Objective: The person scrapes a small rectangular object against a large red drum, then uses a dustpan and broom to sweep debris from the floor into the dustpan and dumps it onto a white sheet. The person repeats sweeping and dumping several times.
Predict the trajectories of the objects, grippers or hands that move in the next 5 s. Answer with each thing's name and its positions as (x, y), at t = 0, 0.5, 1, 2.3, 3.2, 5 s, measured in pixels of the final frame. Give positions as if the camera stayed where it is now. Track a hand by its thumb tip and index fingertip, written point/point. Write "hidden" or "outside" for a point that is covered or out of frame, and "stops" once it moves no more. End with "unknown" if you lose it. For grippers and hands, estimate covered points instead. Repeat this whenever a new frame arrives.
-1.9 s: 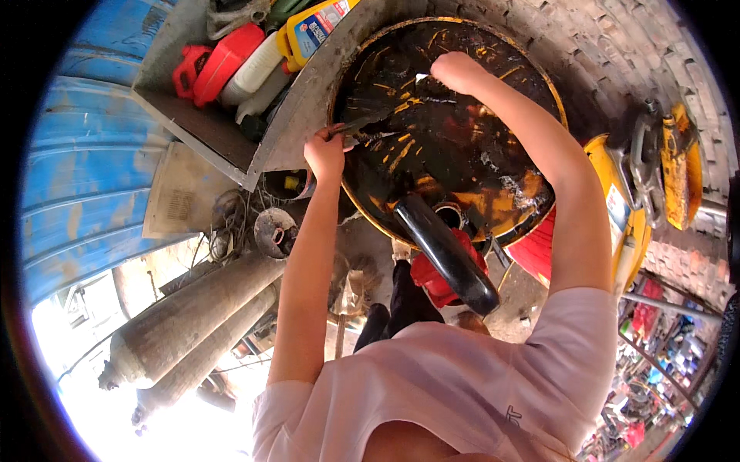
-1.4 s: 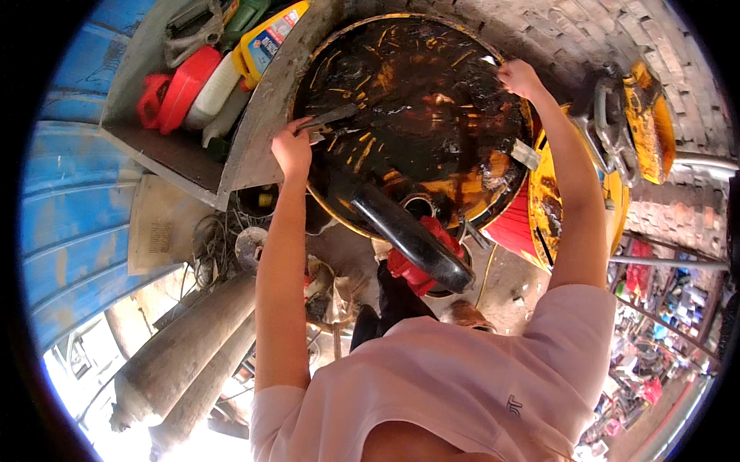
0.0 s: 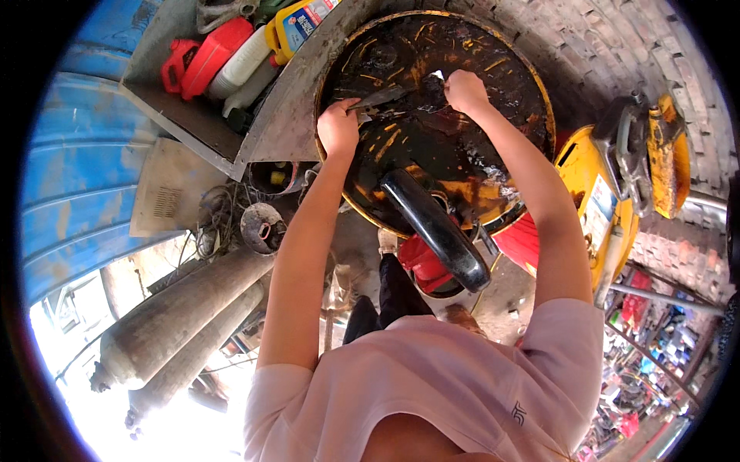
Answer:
small white rectangular scraper: (437, 76) (423, 70) hidden (313, 283) hidden hidden
flat dark grey strip: (380, 98) (389, 94) (288, 70) (316, 305) hidden hidden
left hand: (353, 112)/(355, 102) (365, 112)/(365, 100) (264, 114)/(260, 96) (320, 314)/(318, 313) (331, 346)/(329, 344) (314, 373)/(313, 373)
right hand: (451, 92)/(453, 90) (431, 84)/(435, 86) (383, 20)/(383, 24) (319, 284)/(322, 284) (339, 271)/(336, 272) (508, 244)/(498, 238)

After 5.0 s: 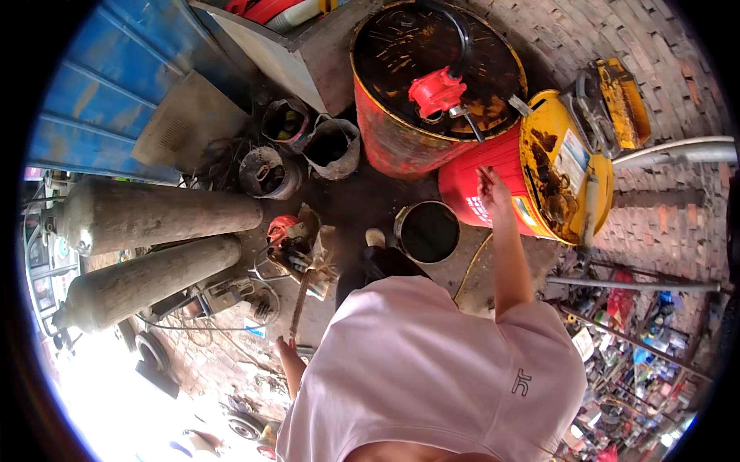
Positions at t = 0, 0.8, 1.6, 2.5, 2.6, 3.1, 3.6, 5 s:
light blue rag: hidden hidden outside outside outside outside outside (227, 405)
left hand: (277, 333)/(276, 335) (313, 369)/(313, 370) (382, 391)/(385, 392) (420, 418)/(428, 418) (414, 436)/(423, 437) (431, 456)/(439, 457) outside (219, 381)/(218, 374)
right hand: (490, 170)/(481, 167) (426, 165)/(413, 169) (243, 246)/(247, 252) (226, 317)/(231, 320) (223, 326)/(227, 327) (237, 395)/(241, 391) (281, 441)/(283, 438) (231, 393)/(219, 391)

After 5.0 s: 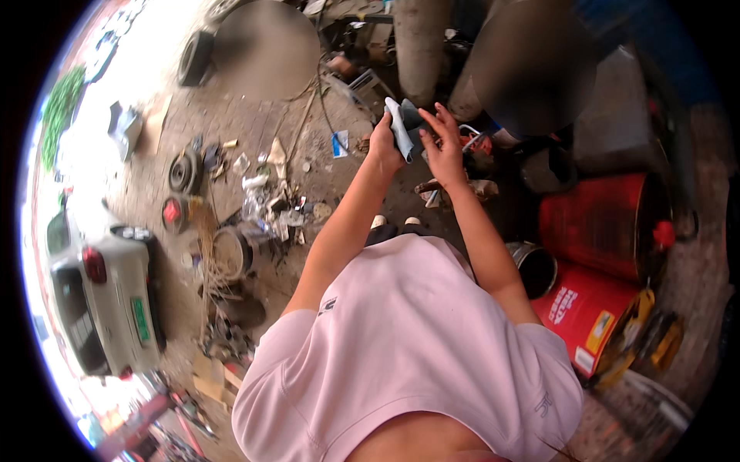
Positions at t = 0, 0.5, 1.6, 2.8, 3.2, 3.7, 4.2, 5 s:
light blue rag: (405, 127) (437, 139) (489, 174) (524, 220) (529, 246) (514, 183) (548, 226) (532, 285)
left hand: (390, 112)/(409, 110) (434, 112)/(454, 120) (489, 152)/(503, 158) (532, 205)/(544, 204) (526, 250)/(534, 254) (512, 167)/(519, 164) (547, 233)/(550, 199) outside
right hand: (423, 132)/(422, 114) (438, 157)/(431, 149) (497, 185)/(522, 176) (550, 213)/(547, 196) (544, 216)/(537, 207) (497, 184)/(519, 175) (531, 213)/(537, 214) (529, 286)/(527, 281)

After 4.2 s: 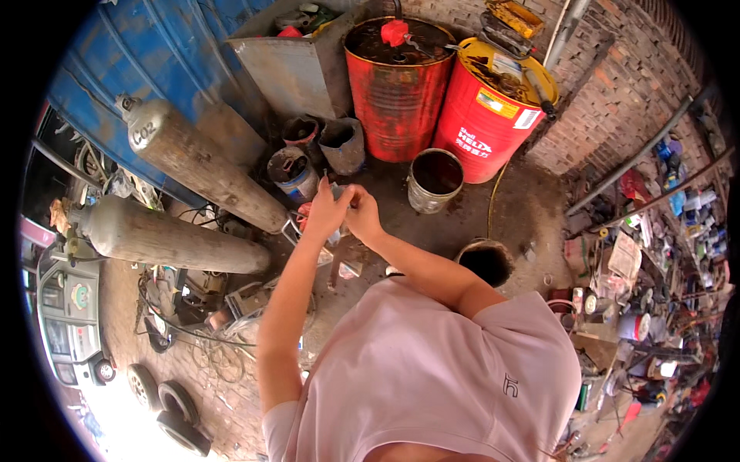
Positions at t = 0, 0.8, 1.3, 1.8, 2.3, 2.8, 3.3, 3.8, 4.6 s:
light blue rag: (338, 193) (410, 203) (384, 218) hidden hidden hidden hidden hidden hidden
metal dustpan with long loop handle: (301, 229) (301, 229) (301, 229) (301, 229) (301, 229) (301, 229) (304, 232) (306, 233) (286, 323)
short straw broom: hidden (334, 264) (334, 264) (334, 264) (334, 264) (334, 264) (343, 274) (354, 260) (349, 273)
clump of trash with red plastic bag and brown paper: hidden (325, 223) (325, 223) (325, 223) (325, 223) (325, 223) (325, 223) (322, 222) (287, 282)
left hand: (351, 189)/(326, 178) (555, 368)/(569, 347) (495, 353)/(518, 316) (362, 245)/(353, 236) (341, 250)/(351, 257) (294, 258)/(304, 267) (303, 219)/(295, 221) (304, 237)/(301, 243) (303, 337)/(308, 342)
right hand: (336, 201)/(338, 195) (419, 198)/(414, 201) (391, 213)/(389, 213) (370, 235)/(353, 244) (346, 242)/(332, 260) (333, 249)/(333, 256) (338, 277)/(344, 280) (355, 273)/(362, 267) (369, 278)/(361, 257)

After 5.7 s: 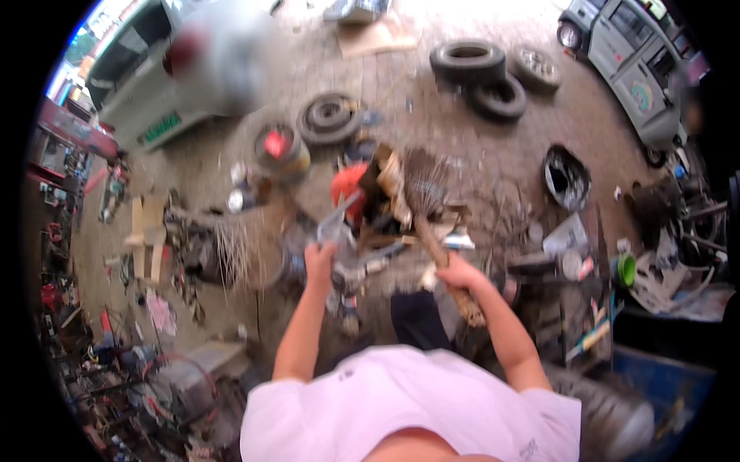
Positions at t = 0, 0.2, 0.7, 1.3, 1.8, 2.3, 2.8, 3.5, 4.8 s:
metal dustpan with long loop handle: (356, 222) (362, 180) (341, 81) (358, 0) outside outside outside outside outside
short straw broom: (430, 237) (432, 176) (396, 62) outside outside outside outside outside outside
clump of trash with red plastic bag and brown paper: (370, 187) (366, 147) (336, 63) outside outside outside outside outside outside
left hand: (332, 243)/(332, 248) (332, 188)/(333, 195) (317, 64)/(319, 68) outside outside outside outside outside outside
right hand: (436, 272)/(445, 259) (443, 198)/(449, 189) (406, 71)/(411, 76) outside outside outside outside outside outside

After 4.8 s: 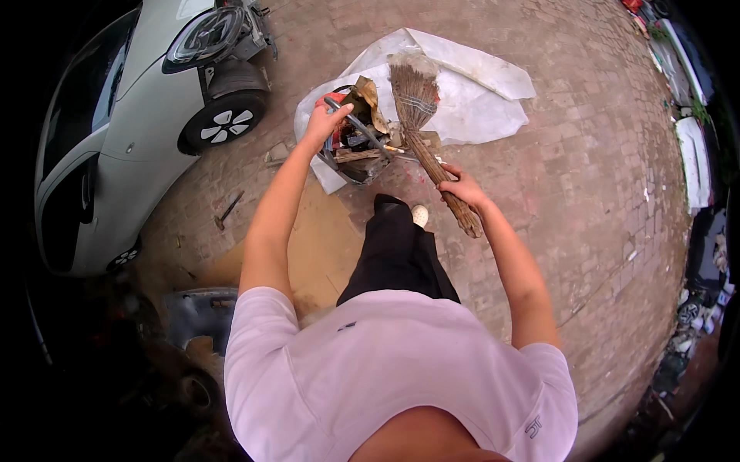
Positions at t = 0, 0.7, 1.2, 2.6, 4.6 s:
metal dustpan with long loop handle: (353, 144) (356, 89) (387, 83) (431, 323) (222, 448)
short straw broom: (428, 156) (492, 154) (475, 144) (435, 193) (199, 397)
clump of trash with red plastic bag and brown paper: (356, 115) (398, 81) (405, 69) (405, 69) hidden
left hand: (350, 105)/(344, 114) (432, 86)/(418, 89) (461, 73)/(447, 75) (451, 346)/(455, 345) outside
right hand: (442, 189)/(443, 168) (490, 180)/(498, 175) (482, 172)/(486, 165) (451, 192)/(451, 191) (204, 399)/(205, 394)

